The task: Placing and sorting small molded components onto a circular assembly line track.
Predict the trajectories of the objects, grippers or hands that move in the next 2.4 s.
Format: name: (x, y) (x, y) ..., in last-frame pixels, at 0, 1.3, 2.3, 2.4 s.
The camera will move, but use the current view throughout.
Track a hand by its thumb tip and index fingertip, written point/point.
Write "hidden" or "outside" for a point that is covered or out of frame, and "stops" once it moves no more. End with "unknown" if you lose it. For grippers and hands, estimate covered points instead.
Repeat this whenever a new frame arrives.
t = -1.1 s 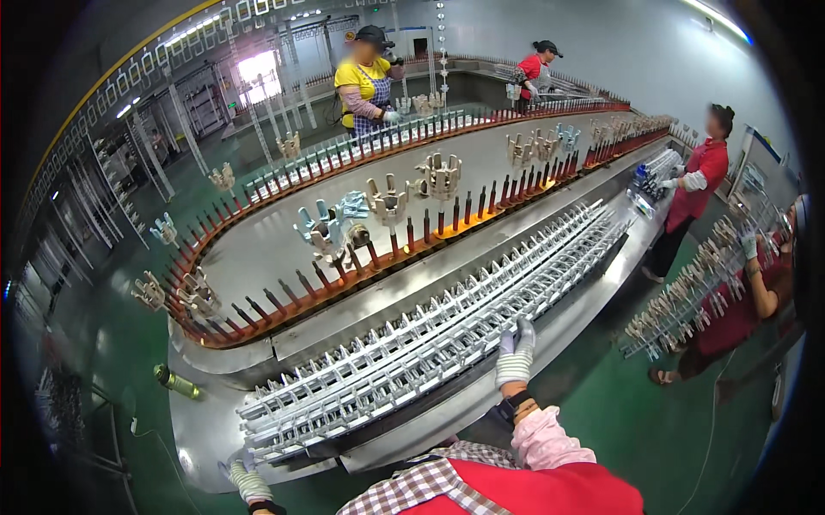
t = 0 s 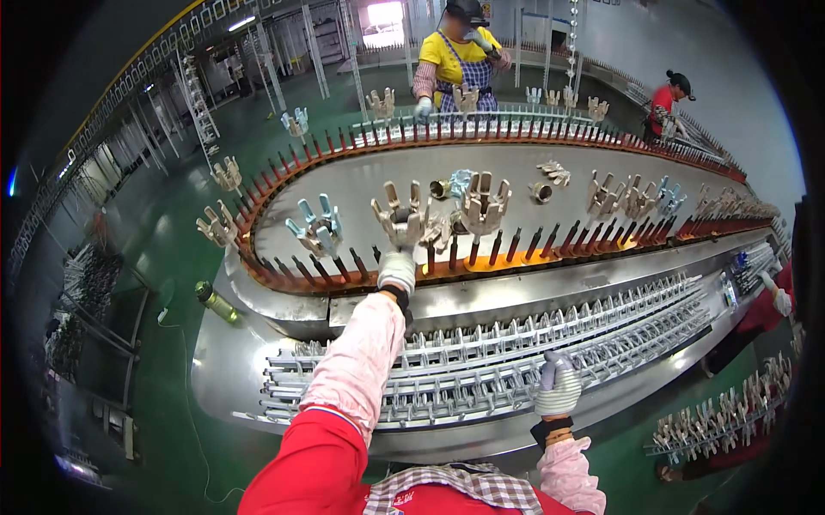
beige pronged fixture: (402, 219) (311, 384) (316, 392) (316, 388)
beige pronged fixture: (641, 198) (641, 198) (525, 161) (537, 152)
left hand: (414, 256)/(408, 254) (336, 418)/(339, 401) (336, 413)/(329, 399) (320, 410)/(321, 396)
right hand: (555, 366)/(553, 359) (584, 346)/(586, 345) (498, 210)/(499, 210) (489, 211)/(486, 211)

